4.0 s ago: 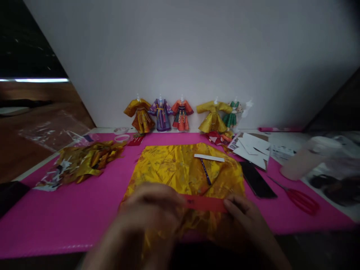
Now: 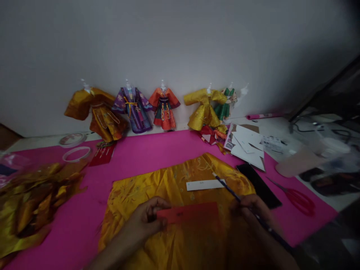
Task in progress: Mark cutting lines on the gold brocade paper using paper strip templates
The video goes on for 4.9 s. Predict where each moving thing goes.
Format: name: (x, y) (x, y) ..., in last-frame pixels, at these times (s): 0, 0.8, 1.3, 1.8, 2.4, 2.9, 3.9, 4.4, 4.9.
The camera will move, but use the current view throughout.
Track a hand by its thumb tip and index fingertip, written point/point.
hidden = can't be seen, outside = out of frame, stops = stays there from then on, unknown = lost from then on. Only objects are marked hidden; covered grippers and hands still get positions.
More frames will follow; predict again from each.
red paper strip template: (187, 214) (185, 219) (173, 201) (178, 208) (179, 212) (183, 213) stops
white paper strip template: (205, 184) (205, 184) (204, 184) (181, 211) (181, 204) (184, 206) (182, 205) (182, 219) (183, 218)
dark blue marking pen: hidden (238, 192) (224, 178) (215, 187) (224, 202) (228, 206) (230, 205) stops
left hand: (171, 219)/(169, 213) (153, 226)/(161, 218) (146, 209)/(146, 210) (157, 209)/(151, 219) (160, 212)/(152, 218) (162, 222)/(157, 210) (159, 218)/(154, 208) (160, 214)/(155, 208) unknown

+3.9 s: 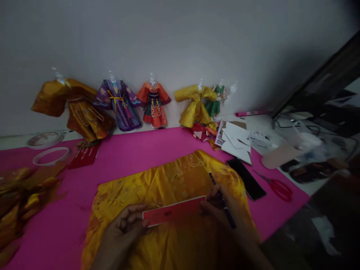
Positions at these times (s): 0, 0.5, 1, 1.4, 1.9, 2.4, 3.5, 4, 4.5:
red paper strip template: (174, 211) (175, 210) (174, 210) (176, 211) (175, 210) (176, 212) hidden (143, 189) hidden
white paper strip template: (174, 204) (175, 218) (175, 218) (175, 218) (175, 218) (175, 220) (192, 198) (186, 205) (186, 221)
dark blue marking pen: (222, 200) (222, 199) (222, 201) (221, 202) (220, 201) (220, 201) (237, 196) (234, 196) (245, 205)
right hand: (200, 202)/(213, 200) (200, 200)/(213, 200) (199, 201)/(213, 200) (199, 202)/(213, 202) (199, 201)/(211, 202) (200, 203)/(211, 204) (217, 190)/(226, 194) (215, 203)/(218, 209) (225, 214)/(225, 221)

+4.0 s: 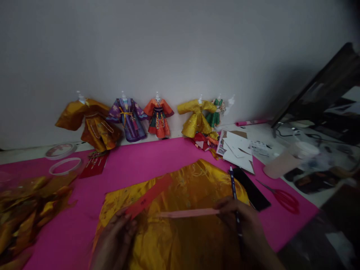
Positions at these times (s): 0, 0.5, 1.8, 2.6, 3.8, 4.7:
red paper strip template: (148, 198) hidden (159, 225) (164, 220) stops
white paper strip template: (190, 213) (190, 228) (135, 189) (133, 191) (139, 184) (139, 187)
dark blue marking pen: (236, 204) (246, 213) (172, 174) (171, 174) (168, 185) (164, 177)
right hand: (218, 212)/(221, 218) (228, 221)/(228, 229) (164, 183)/(163, 179) (168, 183)/(163, 182) (166, 190)/(157, 185) (161, 185)/(156, 181)

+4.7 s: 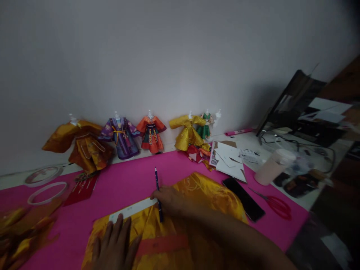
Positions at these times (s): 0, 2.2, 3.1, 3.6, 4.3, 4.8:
red paper strip template: (161, 245) (161, 245) (161, 245) (162, 238) (137, 210) (136, 210)
white paper strip template: (133, 209) (249, 158) stops
dark blue marking pen: (159, 195) (238, 162) (183, 218) (184, 215) (156, 193) (164, 189)
right hand: (156, 204)/(151, 200) (233, 165)/(232, 162) (184, 237)/(178, 232) (184, 230)/(178, 226) (155, 205)/(147, 200) (160, 197)/(155, 195)

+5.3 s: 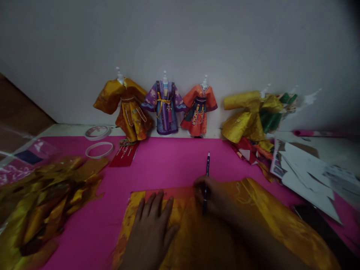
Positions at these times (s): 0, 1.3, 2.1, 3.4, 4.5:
dark blue marking pen: (206, 183) (205, 184) (206, 183) (205, 190) (206, 191)

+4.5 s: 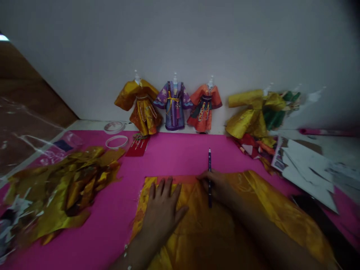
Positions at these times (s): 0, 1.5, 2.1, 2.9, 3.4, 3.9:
left hand: (184, 204)/(180, 184) (186, 207)/(179, 185) (181, 200)/(178, 183) (173, 190)/(176, 183) (180, 194)/(177, 185) unknown

